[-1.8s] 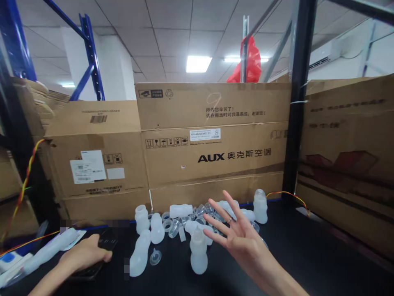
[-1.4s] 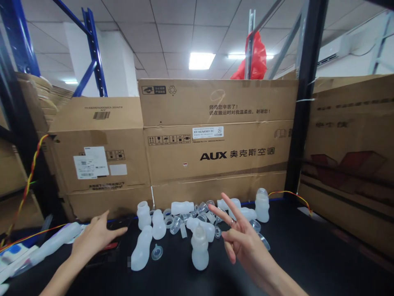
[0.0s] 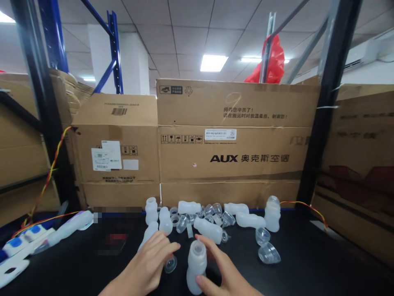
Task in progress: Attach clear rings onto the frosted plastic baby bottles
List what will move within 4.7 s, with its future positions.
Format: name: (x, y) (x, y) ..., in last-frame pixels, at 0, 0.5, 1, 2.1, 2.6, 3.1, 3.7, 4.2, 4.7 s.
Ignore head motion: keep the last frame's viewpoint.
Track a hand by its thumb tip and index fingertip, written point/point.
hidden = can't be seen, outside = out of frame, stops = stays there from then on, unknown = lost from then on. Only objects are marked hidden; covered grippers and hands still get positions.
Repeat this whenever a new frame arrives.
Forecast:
frosted baby bottle: (196, 268) (189, 279) (183, 289) hidden hidden hidden (283, 223) stops
clear dome cap: (268, 253) (268, 253) (260, 257) hidden hidden hidden (285, 211) stops
clear silicone nipple: (171, 263) (171, 263) (171, 263) (171, 263) (168, 262) (166, 262) (176, 257) (178, 257) (176, 269)
clear screw ring: hidden (203, 243) (203, 243) (203, 243) (203, 243) (203, 243) (204, 247) (201, 267) (197, 267)
left hand: (165, 253)/(180, 250) (170, 262)/(183, 241) (189, 282)/(190, 264) unknown
right hand: (198, 283)/(194, 239) (230, 233)/(220, 216) (264, 258)/(253, 248) unknown

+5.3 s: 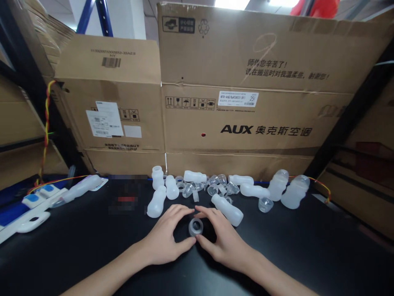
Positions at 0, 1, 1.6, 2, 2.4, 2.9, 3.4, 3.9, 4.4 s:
frosted baby bottle: (228, 210) (228, 210) (221, 203) (207, 222) (197, 226) (204, 229) (208, 230) (212, 224) (215, 244)
clear silicone nipple: (196, 228) (198, 231) (191, 218) (179, 214) (179, 214) (180, 213) (181, 213) (182, 209) (178, 219)
clear screw ring: (196, 226) (198, 231) (194, 219) (189, 214) (181, 225) (186, 226) (190, 217) (192, 213) (191, 226)
left hand: (191, 239)/(196, 213) (201, 245)/(204, 230) (195, 228)/(197, 215) (193, 221)/(192, 209) (190, 216)/(188, 236) (190, 207)/(188, 234) (191, 239)/(195, 210) (188, 222)/(189, 206) (185, 233)/(190, 209)
right hand: (201, 237)/(195, 209) (199, 222)/(196, 228) (213, 207)/(211, 194) (205, 228)/(200, 210) (203, 240)/(193, 231) (204, 248)/(190, 241) (205, 231)/(201, 216) (207, 232)/(205, 211) (211, 218)/(194, 210)

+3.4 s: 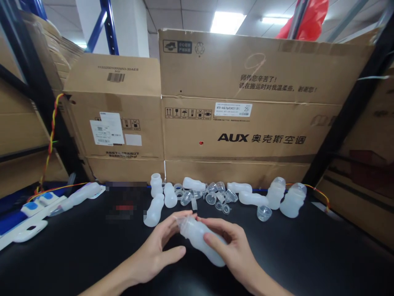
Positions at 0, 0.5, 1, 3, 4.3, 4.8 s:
frosted baby bottle: (203, 240) (207, 233) (209, 254) (176, 227) (173, 233) (201, 220)
clear dome cap: (264, 213) (264, 213) (264, 213) hidden (192, 231) (218, 214)
clear silicone nipple: (179, 222) (181, 219) (179, 229) (195, 219) (191, 230) hidden
clear screw ring: (187, 226) (189, 222) (187, 236) (187, 222) (184, 231) hidden
left hand: (187, 249)/(192, 219) (185, 232)/(186, 216) (181, 244)/(187, 218) (184, 232)/(182, 224) (180, 243)/(183, 228) unknown
right hand: (202, 241)/(198, 226) (203, 243)/(201, 221) (208, 228)/(191, 219) (268, 224)/(254, 215) (194, 247)/(192, 227) unknown

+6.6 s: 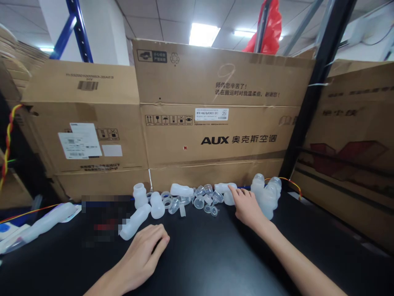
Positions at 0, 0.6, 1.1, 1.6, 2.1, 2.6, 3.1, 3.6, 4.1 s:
frosted baby bottle: (231, 198) (187, 253) (168, 225) (164, 218) (162, 218) stops
clear screw ring: (182, 210) (182, 210) (182, 210) (182, 210) (184, 218) (176, 244) (179, 259) (187, 291) (162, 224)
clear silicone nipple: (214, 210) (214, 210) (216, 213) (205, 221) (188, 234) (186, 262) (185, 259) (178, 289) (154, 224)
left hand: (169, 237)/(163, 251) (183, 275)/(187, 249) (166, 240)/(170, 228) (166, 231)/(165, 221) (159, 225)/(154, 203) (179, 258)/(178, 234) (182, 276)/(184, 252) outside/(194, 287) (163, 233)/(161, 220)
right hand: (240, 208)/(229, 188) (187, 287)/(183, 225) (215, 215)/(213, 210) (195, 223)/(189, 218) (188, 230)/(182, 230) (186, 262)/(178, 259) (180, 260)/(185, 257) outside/(185, 265) (177, 261)/(179, 255)

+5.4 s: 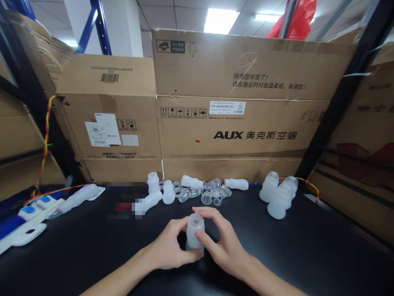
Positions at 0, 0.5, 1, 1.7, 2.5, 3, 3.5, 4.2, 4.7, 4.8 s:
frosted baby bottle: (195, 236) (191, 224) (190, 225) (189, 219) (191, 221) (186, 213) (182, 219) (193, 236) (217, 200) (227, 193)
clear screw ring: (196, 222) (191, 214) (203, 222) (193, 211) (192, 211) (200, 208) (196, 215) hidden hidden hidden
clear silicone nipple: (196, 218) (192, 208) (212, 221) (193, 208) (193, 207) (207, 206) hidden hidden hidden hidden
clear dome cap: (206, 198) (206, 198) (206, 198) (206, 198) (203, 214) (216, 202) (203, 213) (212, 232) (226, 191) (235, 185)
left hand: (200, 252)/(201, 234) (199, 238)/(197, 227) (190, 227)/(197, 212) (194, 226)/(191, 211) (197, 233)/(196, 218) (191, 220)/(187, 207) (190, 225)/(185, 219) (199, 241)/(193, 236) (190, 227)/(192, 212) (186, 222)/(187, 213)
right hand: (198, 234)/(195, 216) (211, 221)/(209, 205) (201, 223)/(202, 217) (211, 203)/(205, 210) (205, 227)/(193, 213) (218, 209)/(208, 196) (207, 221)/(194, 207) (205, 219)/(205, 231) (220, 196)/(224, 187) (229, 190)/(232, 183)

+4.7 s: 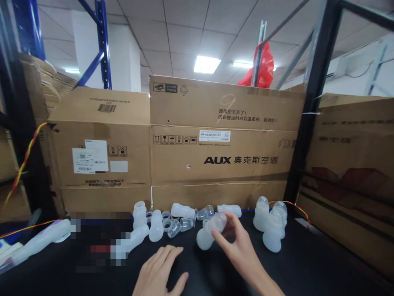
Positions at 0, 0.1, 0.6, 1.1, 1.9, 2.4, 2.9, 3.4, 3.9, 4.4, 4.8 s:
frosted baby bottle: (210, 233) (221, 223) (245, 214) (247, 218) stops
clear dome cap: (219, 221) (228, 213) (239, 210) (250, 206) stops
clear screw ring: (210, 232) (210, 232) (210, 232) (212, 224) (192, 258) (190, 260) (192, 259) (184, 266) (183, 263) (203, 239) (203, 236)
clear silicone nipple: hidden hidden hidden hidden (187, 260) (188, 263) (195, 257) (191, 264) (192, 259) (207, 237) (207, 234)
clear silicone nipple: hidden hidden hidden (210, 231) outside stops
left hand: (182, 269)/(184, 249) (176, 263)/(179, 250) (171, 251)/(176, 233) (172, 252)/(178, 236) (190, 258)/(194, 250) (192, 264)/(195, 265) (187, 265)/(191, 270) (198, 281)/(193, 257) (197, 276)/(193, 252) (164, 240)/(163, 225) (160, 234)/(160, 223)
right hand: (213, 227)/(217, 216) (223, 219)/(225, 210) (236, 212)/(240, 197) (213, 230)/(212, 226) (194, 275)/(192, 267) (192, 276)/(198, 267) (196, 262)/(196, 265) (194, 259)/(194, 266) (197, 250)/(198, 258) (212, 237)/(206, 235) (214, 235)/(210, 234)

